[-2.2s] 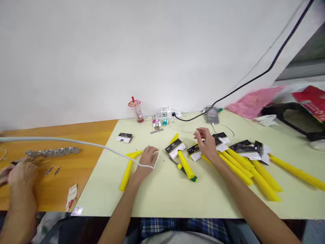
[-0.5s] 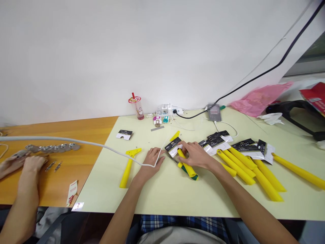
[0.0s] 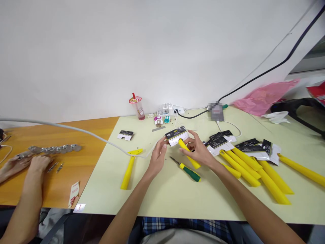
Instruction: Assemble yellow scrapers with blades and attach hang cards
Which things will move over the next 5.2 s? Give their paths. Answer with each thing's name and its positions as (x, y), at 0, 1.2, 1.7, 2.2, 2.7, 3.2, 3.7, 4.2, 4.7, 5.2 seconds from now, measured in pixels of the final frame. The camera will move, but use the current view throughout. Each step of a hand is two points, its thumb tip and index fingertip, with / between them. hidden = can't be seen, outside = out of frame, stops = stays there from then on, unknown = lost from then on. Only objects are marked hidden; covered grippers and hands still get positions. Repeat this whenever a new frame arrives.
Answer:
yellow scraper with blade: (185, 148) (173, 150) (173, 152) (173, 146) (166, 145) (168, 149) (152, 155) (148, 155) (156, 155) (155, 156)
black and white hang card: (177, 136) (169, 149) (172, 156) (182, 149) (194, 151) (193, 148) (182, 147) stops
small metal screw: hidden hidden hidden hidden (165, 159) (165, 159) (165, 159) (163, 155) (161, 131) (157, 136)
left hand: (166, 144)/(167, 138) (157, 135)/(159, 135) (162, 137)/(163, 137) (159, 137)/(161, 136) (151, 134)/(153, 134) (153, 135)/(155, 135) (147, 134)/(148, 135) (143, 135)/(144, 136) (148, 136)/(149, 130) (147, 136)/(149, 130)
right hand: (180, 149)/(185, 132) (189, 149)/(188, 149) (175, 154)/(174, 141) (192, 151)/(190, 140) (199, 146)/(201, 148) (192, 141)/(190, 138) (171, 151)/(171, 150) (167, 154)/(166, 156) (162, 132)/(164, 134) (158, 136)/(161, 138)

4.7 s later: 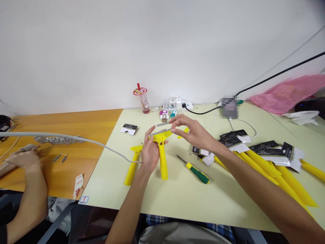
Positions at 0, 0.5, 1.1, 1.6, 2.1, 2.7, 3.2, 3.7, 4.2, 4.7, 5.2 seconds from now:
yellow scraper with blade: (162, 155) (162, 155) (156, 156) (159, 168) (163, 169) (166, 168) (167, 166) (166, 159) stops
small metal screw: (171, 130) (165, 134) hidden hidden hidden hidden hidden hidden hidden hidden hidden
left hand: (154, 133)/(155, 126) (154, 134)/(155, 126) (151, 135)/(154, 128) (166, 145)/(165, 149) (170, 143)/(169, 153) (173, 144)/(172, 150) (172, 146)/(173, 142) (166, 141)/(165, 139) (169, 140)/(168, 140) (170, 139)/(168, 140) (166, 137)/(166, 140)
right hand: (171, 130)/(173, 132) (166, 134)/(168, 136) (190, 130)/(190, 132) (166, 137)/(165, 138) (162, 145)/(161, 145) (167, 145)/(168, 141) (178, 142)/(172, 147) (189, 131)/(188, 129) (190, 131)/(189, 132) (179, 124)/(178, 127) (190, 109)/(190, 106)

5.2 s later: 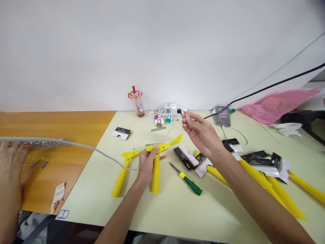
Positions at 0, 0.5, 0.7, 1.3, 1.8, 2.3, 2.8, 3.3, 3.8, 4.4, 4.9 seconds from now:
green and yellow screwdriver: (188, 180) (188, 180) (188, 180) (188, 180) (188, 180) (185, 173) (191, 109) (171, 123) (166, 129) (162, 133) (162, 134)
right hand: (184, 117)/(185, 113) (165, 145)/(164, 148) (165, 148)/(164, 150) (163, 148)/(164, 144) (166, 146)/(166, 139) (189, 178)/(190, 177) (185, 114)/(188, 101) (168, 127)/(166, 118) (164, 132)/(160, 126) (161, 138)/(154, 129) (162, 137)/(152, 131)

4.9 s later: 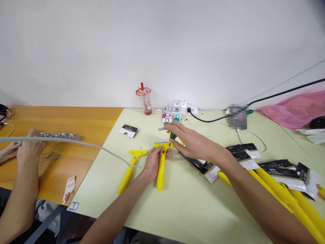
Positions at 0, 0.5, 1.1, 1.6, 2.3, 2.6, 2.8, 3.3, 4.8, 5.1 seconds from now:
yellow scraper with blade: (162, 165) (162, 165) (162, 167) (162, 167) (162, 168) (162, 167) (162, 168) (163, 167) (163, 162) (158, 148)
green and yellow screwdriver: (173, 136) (173, 136) (174, 141) (173, 141) (174, 141) (174, 141) (173, 141) (172, 140) (200, 199) (192, 191)
left hand: (164, 145)/(164, 146) (164, 145)/(164, 146) (166, 146)/(165, 147) (165, 146)/(164, 147) (165, 146)/(165, 148) (165, 146)/(164, 147) (165, 146)/(165, 147) (166, 147)/(164, 149) (167, 147)/(164, 143) (156, 135)/(149, 123)
right hand: (171, 139)/(162, 132) (171, 140)/(163, 135) (172, 145)/(165, 139) (169, 145)/(165, 140) (170, 146)/(164, 138) (169, 147)/(163, 139) (168, 145)/(164, 138) (169, 145)/(162, 137) (196, 190)/(182, 194) (190, 179)/(176, 184)

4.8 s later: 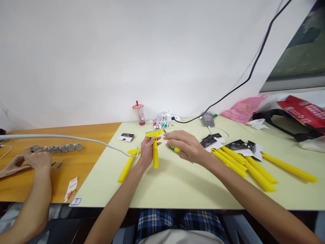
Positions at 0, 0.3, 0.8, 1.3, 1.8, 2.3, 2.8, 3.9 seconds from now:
yellow scraper with blade: (155, 148) (150, 129) (156, 139) (155, 141) (154, 138) (163, 141) (162, 140) (181, 148)
black and white hang card: (178, 147) (178, 147) (178, 147) (179, 146) (179, 144) (175, 152) (170, 151) (176, 141)
green and yellow screwdriver: (174, 145) (174, 153) (173, 162) stops
left hand: (157, 135)/(155, 135) (148, 119)/(144, 115) (153, 126)/(152, 123) (152, 130)/(155, 128) (149, 129)/(152, 124) (158, 131)/(155, 122) (156, 131)/(151, 123) (168, 137)/(171, 138)
right hand: (173, 146)/(164, 146) (176, 158)/(166, 163) (170, 170)/(167, 164) (183, 143)/(181, 141) (176, 149)/(179, 140) (173, 154)/(173, 148) (180, 143)/(174, 149) (179, 144)/(177, 142)

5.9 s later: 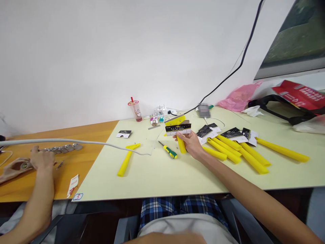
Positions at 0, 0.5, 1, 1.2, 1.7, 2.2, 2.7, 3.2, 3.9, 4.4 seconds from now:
yellow scraper with blade: (180, 138) (179, 141) (177, 135) (180, 136) (177, 138) (174, 134) (182, 143) (200, 152) (206, 148) (206, 152)
black and white hang card: (178, 129) (178, 131) (174, 135) (175, 132) (171, 135) (163, 125) (174, 129) (186, 143) (189, 139) (192, 137)
right hand: (177, 133)/(177, 131) (177, 133)/(178, 131) (178, 139)/(176, 132) (180, 138)/(175, 132) (177, 140)/(171, 133) (173, 138)/(173, 131) (175, 134)/(175, 135) (189, 143)/(195, 149) (199, 146)/(191, 142) (172, 148)/(173, 144)

